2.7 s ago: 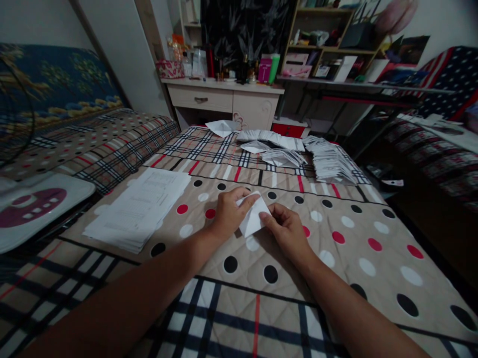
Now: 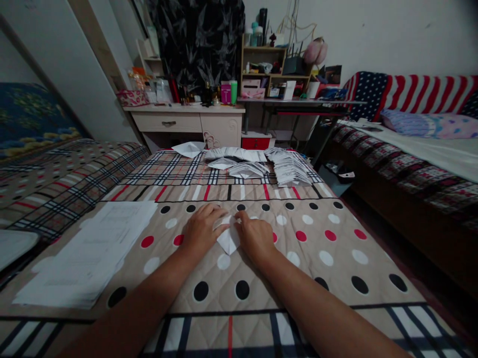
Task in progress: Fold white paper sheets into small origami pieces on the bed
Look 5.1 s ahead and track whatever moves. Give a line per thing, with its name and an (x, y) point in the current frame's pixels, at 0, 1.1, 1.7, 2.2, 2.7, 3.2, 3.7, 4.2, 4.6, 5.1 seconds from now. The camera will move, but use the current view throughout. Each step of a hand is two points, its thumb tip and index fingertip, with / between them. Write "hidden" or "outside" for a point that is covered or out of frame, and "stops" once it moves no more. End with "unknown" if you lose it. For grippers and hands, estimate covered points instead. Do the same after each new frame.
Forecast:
left hand: (227, 223)/(227, 214) (223, 232)/(224, 216) (229, 235)/(225, 212) (227, 235)/(224, 223) (221, 235)/(225, 232) (222, 231)/(225, 232) (218, 232)/(223, 232) (217, 235)/(226, 239) (217, 233)/(226, 235) (218, 235)/(229, 234)
right hand: (239, 222)/(238, 219) (241, 230)/(237, 216) (234, 233)/(235, 217) (236, 232)/(238, 224) (239, 233)/(238, 236) (238, 234)/(234, 235) (242, 233)/(234, 234) (245, 238)/(235, 246) (245, 235)/(234, 243) (246, 237)/(231, 238)

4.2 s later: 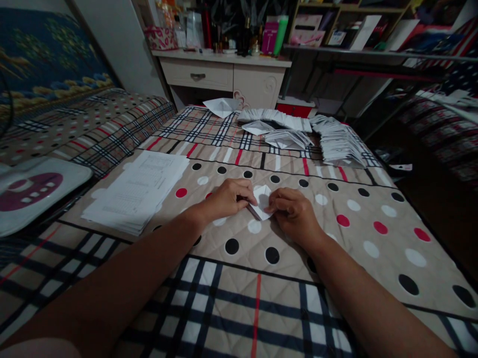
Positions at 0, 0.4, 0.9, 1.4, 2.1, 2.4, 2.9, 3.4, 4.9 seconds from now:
small folded white paper: (261, 205) (261, 208) (261, 208) (260, 208) (259, 207) (260, 205) (261, 202) (263, 202) (259, 189)
left hand: (248, 201)/(258, 206) (248, 198)/(259, 202) (249, 201)/(261, 202) (246, 200)/(260, 205) (249, 203)/(255, 209) (260, 206)/(250, 205) (259, 208)/(246, 199) (260, 202)/(249, 197) (263, 184)/(257, 191)
right hand: (278, 209)/(267, 215) (279, 207)/(266, 211) (280, 209)/(264, 207) (273, 205)/(263, 211) (275, 216)/(264, 216) (272, 208)/(266, 211) (266, 206)/(273, 194) (266, 206)/(271, 209) (263, 197)/(269, 216)

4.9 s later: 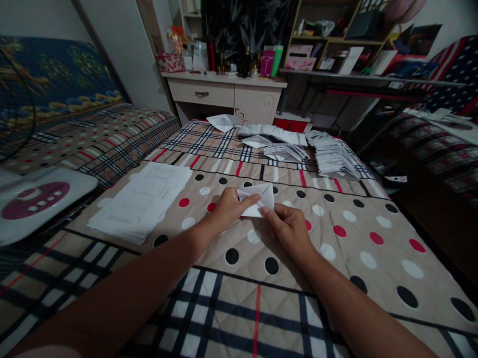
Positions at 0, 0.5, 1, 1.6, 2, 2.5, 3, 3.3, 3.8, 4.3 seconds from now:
small folded white paper: (258, 200) (262, 194) (268, 203) (265, 202) (261, 211) (258, 217) stops
left hand: (261, 195)/(256, 201) (240, 180)/(249, 188) (260, 201)/(264, 200) (263, 202)/(257, 193) (257, 208)/(252, 208) (252, 209)/(255, 209) (244, 210)/(252, 219) (248, 212)/(252, 221) (247, 214)/(249, 222) (258, 227)/(253, 212)
right hand: (262, 207)/(268, 226) (269, 204)/(271, 223) (277, 202)/(275, 218) (269, 204)/(274, 193) (264, 207)/(267, 208) (270, 212)/(266, 212) (275, 223)/(263, 228) (276, 225)/(265, 229) (274, 225)/(265, 230) (264, 224)/(265, 221)

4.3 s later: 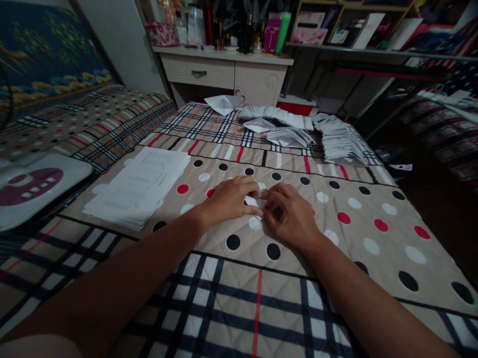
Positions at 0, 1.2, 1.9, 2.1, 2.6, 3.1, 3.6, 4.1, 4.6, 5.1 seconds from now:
small folded white paper: (258, 205) (265, 199) (266, 200) (267, 200) (267, 197) (266, 199) (263, 198) (263, 194) (261, 203) (259, 203)
left hand: (260, 213)/(255, 199) (262, 195)/(261, 190) (255, 192)/(264, 189) (256, 190)/(264, 190) (258, 190)/(266, 188) (263, 191)/(262, 191) (269, 199)/(266, 199) (268, 192)/(264, 194) (267, 198)/(260, 203) (250, 167)/(240, 190)
right hand: (267, 210)/(268, 208) (270, 200)/(273, 206) (272, 200)/(273, 206) (271, 199)/(273, 206) (273, 197)/(275, 204) (272, 198)/(274, 205) (266, 199)/(273, 210) (276, 191)/(275, 197) (268, 197)/(269, 211) (270, 198)/(268, 209)

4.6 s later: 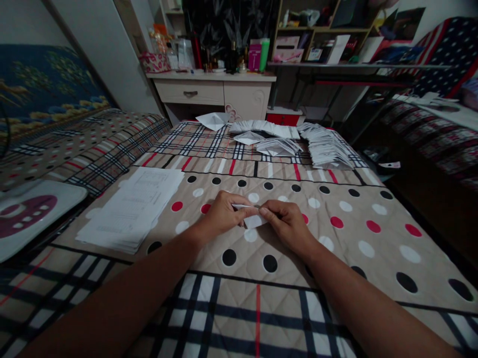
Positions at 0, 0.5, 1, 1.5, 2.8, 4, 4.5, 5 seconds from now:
small folded white paper: (254, 215) (252, 215) (257, 198) (259, 205) (260, 206) (262, 204) (256, 202) (255, 202)
left hand: (259, 209)/(254, 214) (240, 181)/(233, 203) (255, 204)/(248, 211) (250, 206)/(249, 210) (254, 210)/(251, 200) (264, 223)/(261, 210) (260, 215)/(249, 213) (266, 216)/(261, 192)
right hand: (260, 208)/(262, 222) (261, 209)/(261, 220) (263, 203)/(262, 212) (265, 201)/(266, 222) (264, 201)/(263, 208) (266, 205)/(271, 219) (260, 205)/(260, 204) (259, 205)/(266, 208)

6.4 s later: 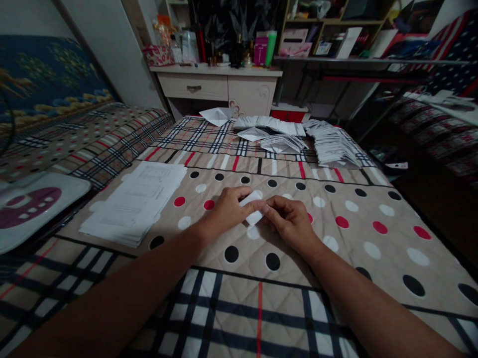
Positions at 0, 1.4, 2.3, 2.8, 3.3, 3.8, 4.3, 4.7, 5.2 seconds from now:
small folded white paper: (253, 207) (265, 195) (272, 192) (266, 201) (263, 207) (266, 211) (272, 202) (268, 203) (265, 205)
left hand: (264, 201)/(253, 207) (234, 167)/(229, 190) (238, 170)/(235, 185) (259, 197)/(260, 198) (264, 198)/(265, 199) (254, 196)/(254, 198) (251, 208)/(263, 205) (260, 213)/(255, 209) (261, 218)/(258, 208)
right hand: (260, 207)/(264, 217) (272, 205)/(276, 221) (274, 200)/(284, 217) (269, 197)/(268, 191) (268, 201)/(266, 204) (279, 196)/(276, 200) (287, 190)/(284, 190) (285, 194)/(282, 191) (282, 208)/(268, 202)

